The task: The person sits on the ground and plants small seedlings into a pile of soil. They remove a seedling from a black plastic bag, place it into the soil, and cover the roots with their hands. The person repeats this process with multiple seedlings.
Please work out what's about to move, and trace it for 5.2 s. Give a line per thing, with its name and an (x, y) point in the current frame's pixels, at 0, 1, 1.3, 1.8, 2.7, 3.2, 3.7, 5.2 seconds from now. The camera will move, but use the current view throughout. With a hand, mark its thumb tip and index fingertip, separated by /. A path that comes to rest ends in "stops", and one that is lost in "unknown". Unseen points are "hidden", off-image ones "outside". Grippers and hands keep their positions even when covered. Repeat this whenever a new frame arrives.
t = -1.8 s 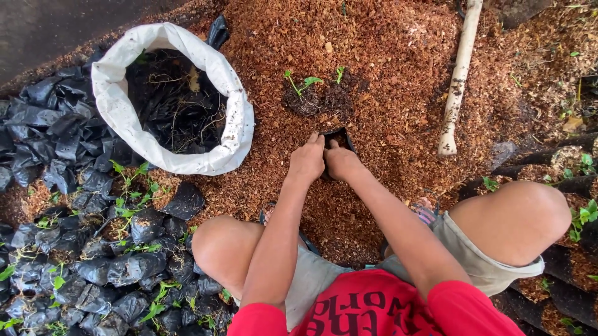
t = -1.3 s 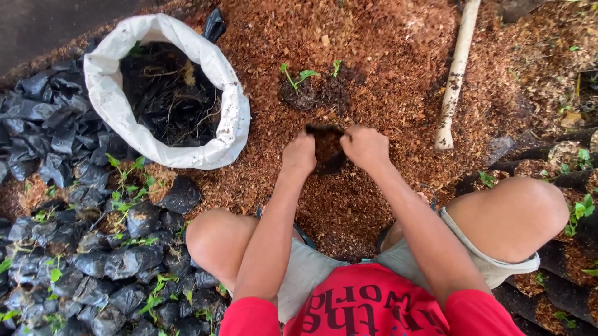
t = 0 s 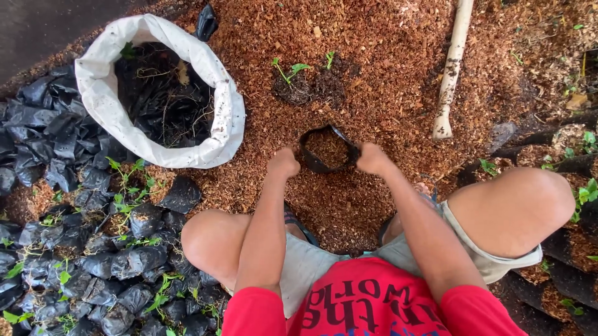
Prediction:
black plastic planting bag: (328, 149) (325, 125) (325, 126) (326, 128) (328, 148) (329, 152) (333, 149) (326, 156)
left hand: (296, 162)/(293, 162) (310, 151)/(300, 139) (313, 153)/(301, 139) (313, 154)/(301, 140) (313, 148)/(298, 139) (309, 156)/(298, 141) (311, 155)/(303, 135) (350, 185)/(351, 188)
right hand: (353, 158)/(353, 161) (334, 155)/(341, 144) (331, 156)/(345, 140) (334, 156)/(343, 144) (346, 142)/(350, 129) (344, 142)/(339, 135) (331, 163)/(333, 169) (330, 144)/(325, 127)

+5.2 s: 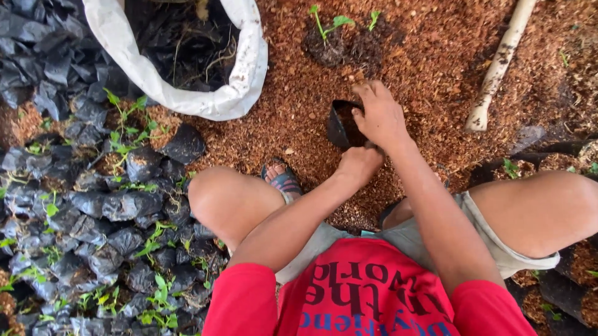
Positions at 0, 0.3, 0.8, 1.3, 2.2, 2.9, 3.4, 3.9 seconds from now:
black plastic planting bag: (348, 125) (359, 119) (358, 126) (355, 114) (359, 93) (359, 93) (349, 122) (356, 115)
left hand: (366, 160)/(367, 163) (361, 144)/(361, 153) (345, 146)/(349, 147) (315, 97)/(319, 88) (339, 123)/(328, 104) (335, 120)/(327, 107) (319, 123)/(315, 113) (335, 113)/(324, 93)
right hand: (356, 113)/(355, 93) (380, 101)/(383, 100) (379, 108)/(381, 104) (397, 102)/(387, 109) (355, 132)/(364, 117) (359, 126)/(372, 114) (371, 142)/(372, 134) (383, 115)/(386, 100)

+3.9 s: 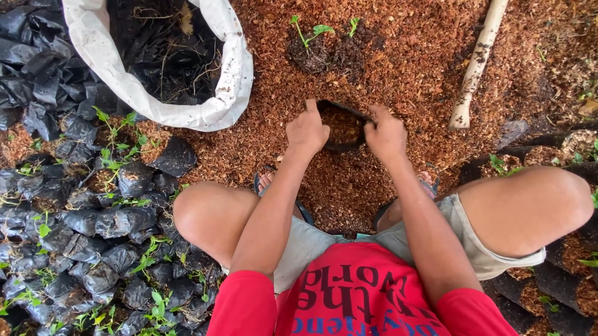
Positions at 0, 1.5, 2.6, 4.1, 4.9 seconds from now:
larger seedling with root ball: (308, 49) (308, 49) (305, 44) (338, 64) (344, 79)
smaller seedling with root ball: (351, 44) (351, 44) (344, 41) (381, 68) (358, 76)
left hand: (321, 126)/(310, 107) (324, 118)/(314, 101) (308, 64)/(296, 55) (332, 64)/(334, 61) (339, 77)/(342, 70)
right hand: (367, 125)/(369, 110) (334, 118)/(332, 124) (343, 42)/(347, 39) (388, 72)/(383, 67) (355, 80)/(356, 75)

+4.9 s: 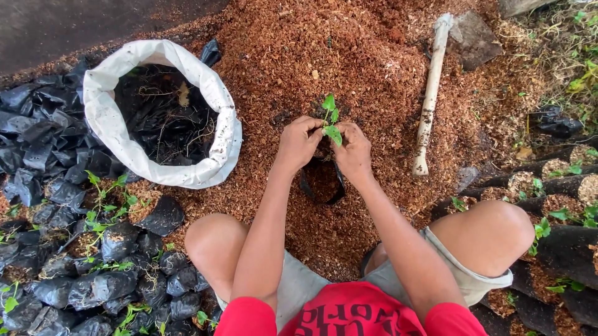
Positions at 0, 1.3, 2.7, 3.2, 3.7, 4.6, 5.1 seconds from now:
larger seedling with root ball: (324, 133) (325, 166) (323, 171) (320, 170) (326, 185) (326, 178) (328, 168)
smaller seedling with root ball: (335, 131) (333, 165) hidden hidden hidden hidden hidden
left hand: (321, 131)/(323, 127) (326, 165)/(324, 161) (312, 169)/(315, 162) (313, 169)/(314, 162) (316, 178)/(319, 176) (318, 173)/(320, 169) (318, 169)/(319, 166)
right hand: (333, 133)/(333, 130) (342, 167)/(342, 149) (329, 190)/(331, 187) (324, 207)/(321, 201) (358, 178)/(351, 180) (338, 216)/(342, 193) (343, 180)/(340, 175)

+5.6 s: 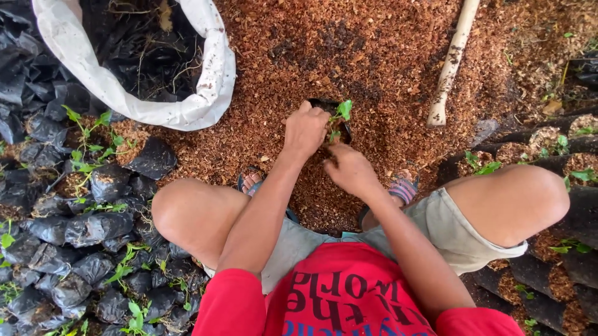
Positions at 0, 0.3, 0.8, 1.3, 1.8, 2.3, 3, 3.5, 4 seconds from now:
larger seedling with root ball: (335, 122) (339, 128) (341, 145) (342, 147) (342, 148) (345, 151) stops
left hand: (323, 124)/(324, 118) (325, 128)/(327, 125) (330, 134)/(330, 134) (332, 135)/(332, 134) (331, 136)/(331, 135) (331, 137)/(332, 137) stops
right hand: (325, 163)/(329, 151) (327, 160)/(331, 152) (365, 123)/(357, 104) (346, 156)/(359, 140) (352, 162)/(359, 148) (339, 126)/(324, 103) (334, 94)/(326, 98) (355, 116)/(362, 116) (345, 95)/(348, 92)

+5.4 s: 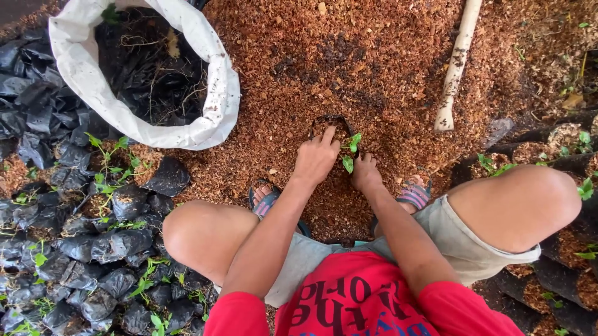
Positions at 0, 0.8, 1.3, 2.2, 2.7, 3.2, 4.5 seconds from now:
black plastic planting bag: (333, 137) (332, 133) (331, 137) (340, 127) (342, 136) (318, 132) (333, 134)
larger seedling with root ball: (348, 154) (348, 157) (352, 161) (337, 128) (346, 126) (307, 112) (327, 116)
left hand: (332, 142)/(332, 145) (330, 147)/(334, 147) (329, 151)/(331, 153) (327, 136)/(325, 137) (332, 133)/(328, 135) (305, 125)/(298, 126) (327, 127)/(317, 130)
right hand: (352, 173)/(359, 152) (344, 116)/(341, 113) (311, 103)/(317, 101) (360, 125)/(360, 128) (343, 150)/(365, 140) (329, 130)/(329, 113) (347, 181)/(361, 158)

